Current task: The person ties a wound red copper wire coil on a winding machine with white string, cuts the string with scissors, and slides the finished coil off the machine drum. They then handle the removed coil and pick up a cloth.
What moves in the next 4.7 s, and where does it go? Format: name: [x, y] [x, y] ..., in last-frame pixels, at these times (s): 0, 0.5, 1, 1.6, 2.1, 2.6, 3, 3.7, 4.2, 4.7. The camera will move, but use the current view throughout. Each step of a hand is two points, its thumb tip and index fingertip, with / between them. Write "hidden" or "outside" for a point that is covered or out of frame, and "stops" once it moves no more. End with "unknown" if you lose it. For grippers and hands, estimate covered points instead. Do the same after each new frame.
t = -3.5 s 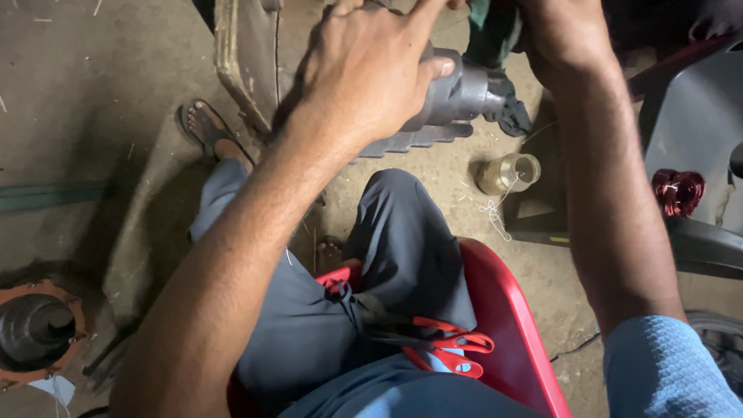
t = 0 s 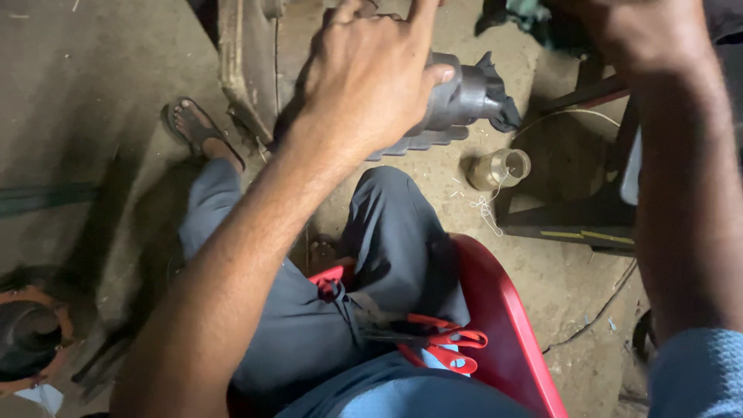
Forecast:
green cloth: [528, 19] [602, 13] [462, 54] [461, 48] [452, 57] [414, 75] [387, 88] [414, 119] [395, 138] [637, 112]
winding machine with stepped drum: [348, 84] [348, 84] [335, 79] [332, 77] [289, 116] [252, 181] [224, 185] [259, 180] [230, 200] [230, 189]
left hand: [445, 69]/outside [428, 88]/[416, 63] [438, 87]/[427, 63] [513, 139]/[518, 75] [201, 83]/[166, 56] [118, 203]/[54, 194] unknown
right hand: outside/[567, 16] outside [475, 67]/[453, 75] [469, 42]/[448, 48] [472, 47]/[448, 50] [419, 89]/[405, 93] [406, 98]/[390, 99] [423, 118]/[404, 118] [402, 135]/[382, 130] [632, 104]/[647, 106]

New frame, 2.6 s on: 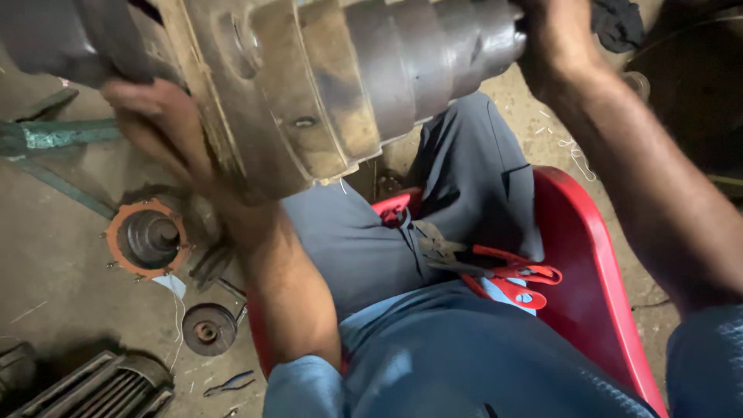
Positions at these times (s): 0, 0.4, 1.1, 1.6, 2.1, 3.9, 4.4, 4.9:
green cloth: outside outside [501, 15] [475, 41] outside hidden hidden outside
winding machine with stepped drum: [319, 87] [289, 71] [326, 79] [300, 104] [300, 94] hidden hidden [261, 82]
right hand: outside outside [512, 12]/[488, 14] [484, 37]/[460, 33] outside unknown

